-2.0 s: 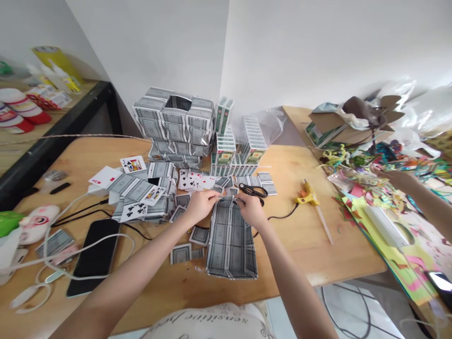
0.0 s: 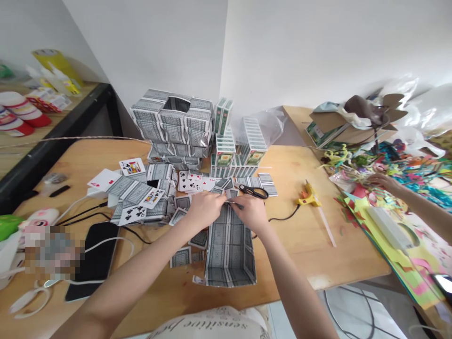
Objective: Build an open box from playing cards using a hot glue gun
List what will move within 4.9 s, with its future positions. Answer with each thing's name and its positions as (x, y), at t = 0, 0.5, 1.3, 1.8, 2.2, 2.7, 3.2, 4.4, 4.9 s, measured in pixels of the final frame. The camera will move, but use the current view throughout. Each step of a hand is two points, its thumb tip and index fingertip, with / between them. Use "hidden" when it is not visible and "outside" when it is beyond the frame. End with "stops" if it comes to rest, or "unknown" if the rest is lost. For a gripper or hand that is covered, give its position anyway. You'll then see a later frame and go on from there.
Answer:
open playing-card box: (230, 247) (223, 205) (228, 223) (229, 225) (229, 225) (229, 226) (227, 229) (227, 226) (227, 224)
left hand: (220, 202)/(223, 205) (222, 224)/(222, 227) (226, 209)/(228, 197) (212, 203)/(218, 195) (213, 201)/(219, 196) (218, 199)/(226, 203) (213, 198)/(209, 216) (202, 186)/(215, 187) (201, 185)/(222, 186)
right hand: (233, 204)/(229, 204) (239, 216)/(226, 205) (235, 204)/(233, 183) (234, 203)/(233, 187) (234, 204)/(235, 191) (237, 202)/(238, 192) (235, 197)/(237, 198) (232, 196)/(231, 197) (234, 192)/(228, 193)

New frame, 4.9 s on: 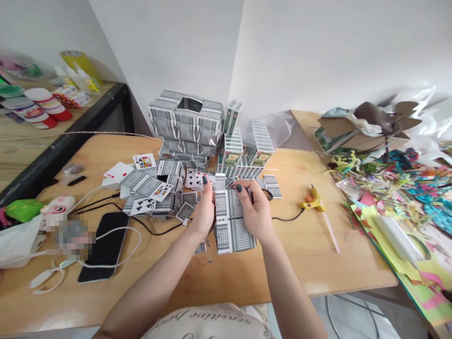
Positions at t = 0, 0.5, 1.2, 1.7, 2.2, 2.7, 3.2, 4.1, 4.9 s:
open playing-card box: (233, 219) (234, 221) (224, 200) (225, 217) (223, 215) (224, 217) (224, 217) (224, 221) (223, 221)
folded playing-card piece: hidden hidden hidden hidden hidden hidden (228, 184) (224, 185) (220, 178)
left hand: (210, 180)/(229, 183) (216, 181)/(224, 180) (270, 213)/(281, 214) (200, 203)/(200, 183) (199, 194)/(204, 190) (200, 191)/(204, 193) (200, 191)/(205, 190) (202, 196)/(208, 191) (216, 187)/(216, 175)
right hand: (242, 189)/(235, 190) (248, 191)/(237, 191) (255, 211)/(268, 190) (250, 203)/(248, 195) (252, 198)/(249, 194) (253, 198)/(249, 198) (252, 197)/(246, 195) (232, 185)/(226, 187) (225, 178)/(225, 183)

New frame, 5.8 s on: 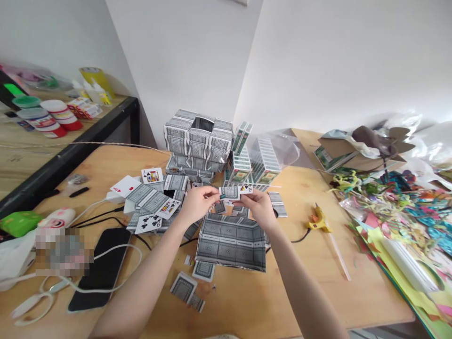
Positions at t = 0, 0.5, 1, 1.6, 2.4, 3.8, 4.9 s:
folded playing-card piece: (230, 192) (221, 206) (217, 208) (212, 211) (211, 211) (214, 212) (218, 208)
left hand: (220, 196)/(222, 198) (208, 216)/(212, 201) (207, 215)/(211, 210) (206, 212)/(210, 213) (202, 210)/(211, 217) (206, 222)/(211, 207) (208, 221)/(213, 205)
right hand: (243, 196)/(239, 188) (230, 205)/(224, 201) (227, 209)/(221, 207) (222, 210)/(216, 209) (216, 211)/(208, 209) (220, 214)/(217, 215) (231, 214)/(227, 200)

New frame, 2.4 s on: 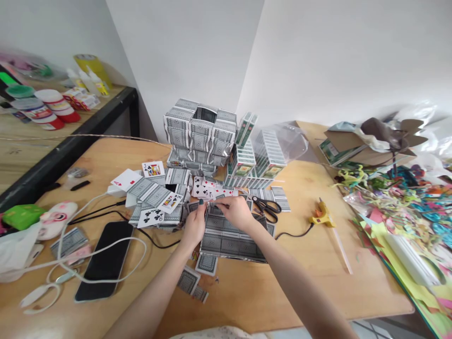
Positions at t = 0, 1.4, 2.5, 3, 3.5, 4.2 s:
folded playing-card piece: (213, 205) (217, 206) (220, 202) stops
folded playing-card piece: hidden hidden hidden (254, 201) (255, 197) (250, 190)
left hand: (205, 205)/(214, 211) (209, 216)/(213, 202) (210, 215)/(215, 199) (218, 211)/(222, 213) stops
right hand: (219, 205)/(210, 203) (223, 208)/(219, 209) (234, 208)/(230, 195) (256, 209)/(250, 206) (255, 196)/(253, 198) (258, 193)/(260, 194)

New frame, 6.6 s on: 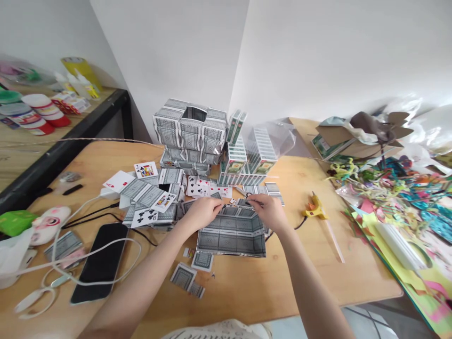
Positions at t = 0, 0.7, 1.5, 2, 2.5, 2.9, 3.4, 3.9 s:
folded playing-card piece: (239, 202) (231, 204) stops
right hand: (250, 201)/(245, 201) (237, 205)/(232, 203) (236, 202)/(231, 202) (234, 203)/(232, 206) (233, 202)/(232, 206) (232, 203)/(231, 206) (233, 206)/(234, 209) (233, 210)/(230, 211)

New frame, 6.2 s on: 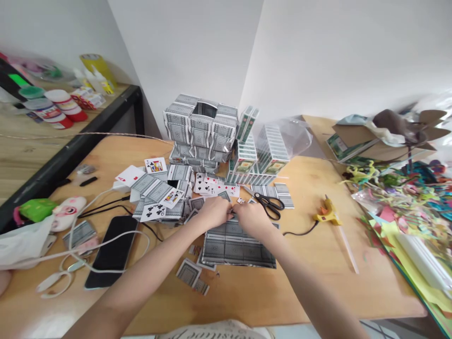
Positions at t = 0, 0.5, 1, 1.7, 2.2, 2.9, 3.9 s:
open playing-card box: (239, 243) (240, 230) (239, 230) (237, 226) (240, 220) (228, 220) (225, 220)
folded playing-card piece: (244, 202) (241, 195) (241, 194) (247, 194) (258, 212) (255, 203) (255, 202)
left hand: (230, 215)/(227, 215) (230, 205)/(227, 205) (229, 205)/(226, 206) (228, 203)/(229, 203) (238, 232)/(242, 215) (225, 208)/(221, 187) unknown
right hand: (240, 214)/(238, 215) (237, 201)/(232, 202) (238, 203)/(235, 203) (259, 204)/(255, 202) (247, 218)/(244, 215) (244, 211)/(236, 219) (242, 203)/(239, 214)

